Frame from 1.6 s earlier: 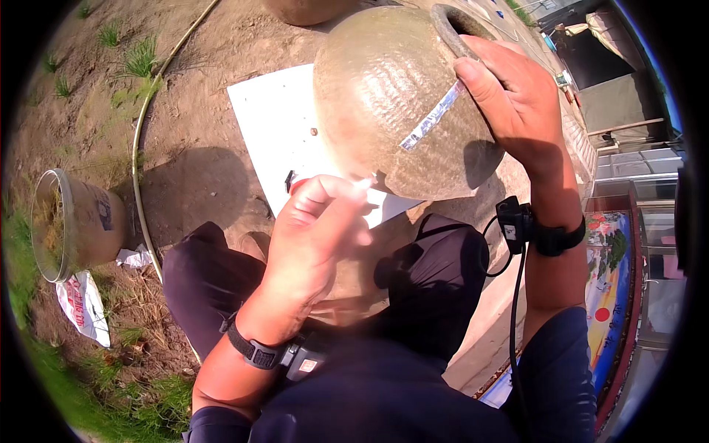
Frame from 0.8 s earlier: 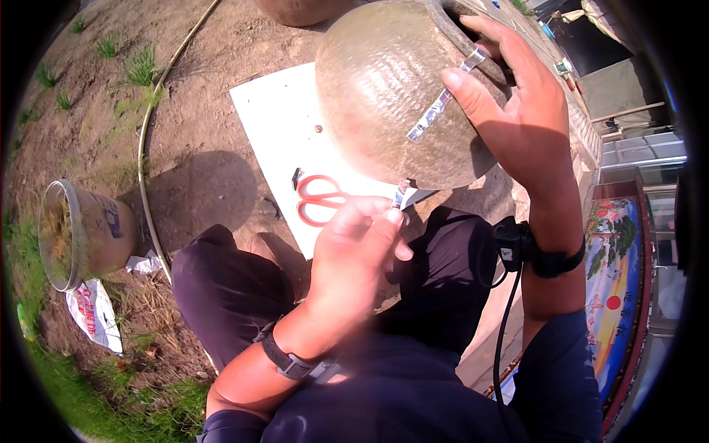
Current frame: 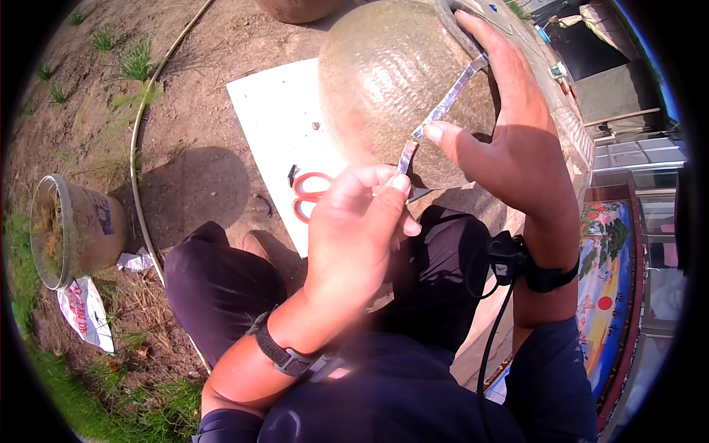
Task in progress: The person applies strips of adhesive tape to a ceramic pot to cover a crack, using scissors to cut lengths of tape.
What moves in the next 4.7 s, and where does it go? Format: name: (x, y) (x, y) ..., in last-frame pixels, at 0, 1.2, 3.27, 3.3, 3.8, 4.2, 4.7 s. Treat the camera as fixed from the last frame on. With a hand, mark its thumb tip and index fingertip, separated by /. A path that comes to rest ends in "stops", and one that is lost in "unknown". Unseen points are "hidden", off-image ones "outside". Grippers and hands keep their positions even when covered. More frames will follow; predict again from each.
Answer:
ceramic pot: (408, 91) (405, 93) (410, 128) stops
short silver tape strip: (407, 158) hidden (396, 137) (397, 134) (401, 146) (406, 142) (407, 142)
right hand: (445, 100)/(469, 15) (446, 131)/(441, 7) (431, 122)/(447, 39) (430, 123)/(448, 40) (426, 129)/(444, 40) stops

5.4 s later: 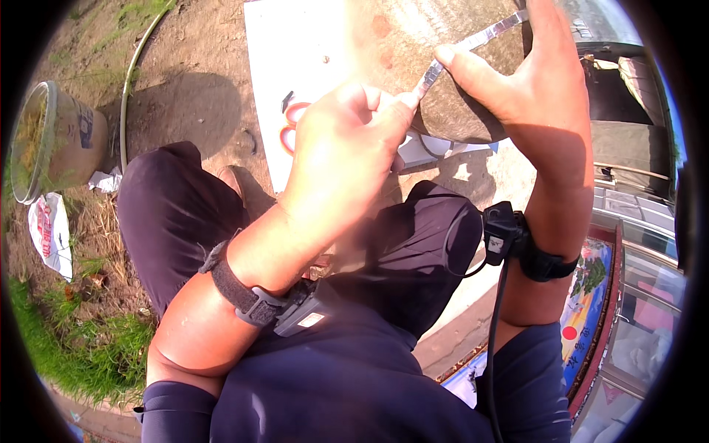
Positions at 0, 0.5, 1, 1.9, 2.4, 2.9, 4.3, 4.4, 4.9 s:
ceramic pot: (438, 61) (436, 50) (439, 49) (440, 44) (441, 41) (444, 37) (454, 59) (452, 58) (450, 52)
short silver tape strip: (428, 80) (426, 82) (428, 84) (429, 82) (430, 83) (422, 79) (404, 62) stops
left hand: (412, 100)/(397, 119) (413, 98)/(395, 119) (420, 97)/(400, 117) (407, 101)/(394, 109) (391, 105)/(388, 112) (388, 80)/(372, 86) (398, 81)/(388, 50) (391, 83)/(386, 51) (383, 88)/(387, 52)
right hand: (450, 72)/outside (446, 73)/outside (446, 76)/outside (435, 83)/outside (432, 84)/outside (465, 72)/outside (495, 9)/outside (494, 8)/outside (474, 15)/outside

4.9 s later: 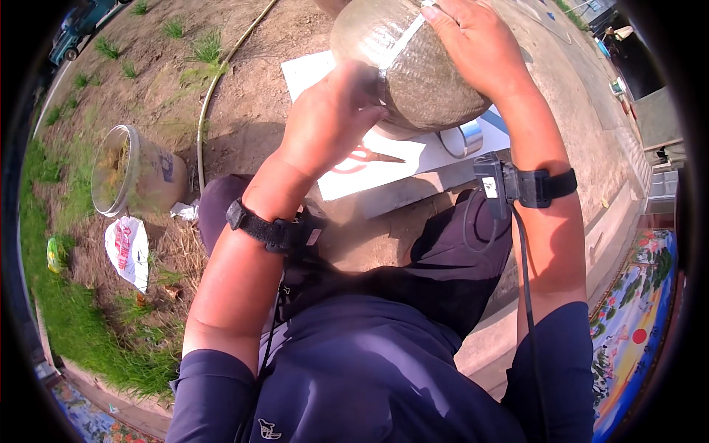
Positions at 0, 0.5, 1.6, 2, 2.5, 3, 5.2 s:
left hand: (375, 106)/(366, 79) (374, 104)/(365, 77) (378, 83)/(363, 80) (383, 74)/(363, 73) (390, 59)/(374, 73) (382, 60)/(371, 62) (380, 67)/(370, 61)
right hand: (416, 27)/(411, 2) (428, 20)/outside (433, 12)/outside stops

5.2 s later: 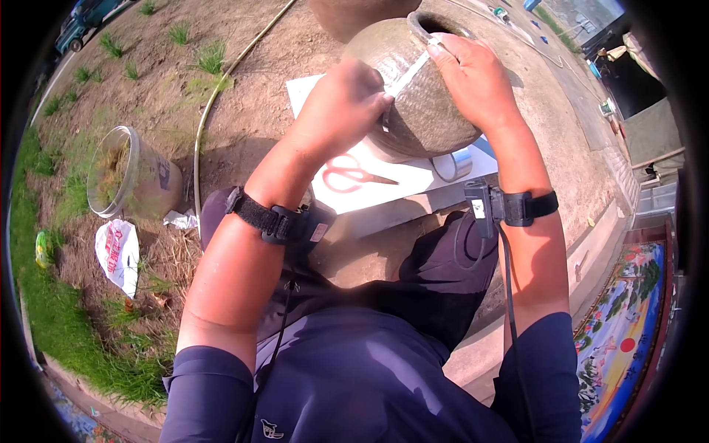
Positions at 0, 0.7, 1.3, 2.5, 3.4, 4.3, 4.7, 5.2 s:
ceramic pot: (413, 85) (414, 86) (410, 88) (412, 92) (434, 78) (449, 84) (435, 79) (412, 78)
short silver tape strip: (385, 116) (388, 115) (396, 110) (409, 108) (434, 78) (478, 73) (474, 67) (462, 64)
left hand: (382, 96)/(373, 89) (377, 88)/(373, 86) (390, 121)/(372, 120) (363, 178)/(351, 174) (353, 135)/(339, 137) (368, 110)/(373, 119) (354, 109)/(355, 109) (330, 96)/(321, 93)
right hand: (433, 47)/(432, 35) (433, 48)/(433, 36) (437, 43)/(435, 34) (441, 44)/(441, 41) (467, 21)/(463, 18) (506, 38)/(500, 40) (505, 46)/(496, 48) (492, 50)/(481, 51)

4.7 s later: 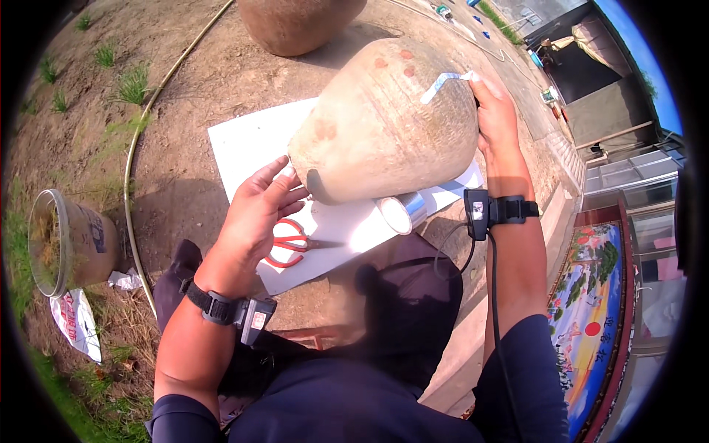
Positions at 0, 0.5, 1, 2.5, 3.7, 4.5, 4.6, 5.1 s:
ceramic pot: (388, 120) (360, 120) (352, 125) (357, 132) stops
short silver tape strip: (430, 93) (413, 90) (407, 98) (424, 104) stops
roll of silver tape: (402, 212) (402, 212) (402, 212) (402, 212) (402, 212) (430, 222) (437, 223) (499, 151)
left hand: (290, 168)/(291, 159) (260, 158)/(249, 144) (251, 156)/(237, 142) (271, 152)/(257, 142) (245, 148)/(239, 140) (251, 154)/(241, 142) unknown
right hand: (471, 72)/(458, 71) (456, 76)/(440, 74) (450, 87)/(434, 86) (451, 103)/(434, 102) (447, 181)/(453, 171) (421, 218)/(434, 190) (430, 220)/(442, 191) (496, 159)/(495, 128)

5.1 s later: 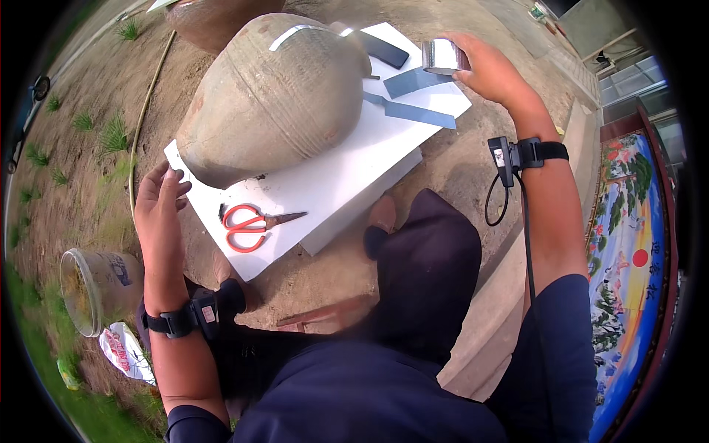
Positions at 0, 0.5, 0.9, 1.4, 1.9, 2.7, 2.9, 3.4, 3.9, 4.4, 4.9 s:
roll of silver tape: (443, 56) (438, 76) (424, 78) (429, 79) (437, 80) (422, 77) (427, 81) (441, 85) (443, 96) (441, 92) (440, 90)
right hand: (457, 72)/(441, 37) (451, 82)/(438, 57) (441, 78)/(420, 56) (440, 86)/(429, 54) (440, 81)/(437, 52) (412, 70)/(438, 73) (420, 74)/(445, 71) (431, 91)/(461, 69) (433, 103)/(459, 77) (450, 103)/(468, 88) (441, 118)/(453, 119)

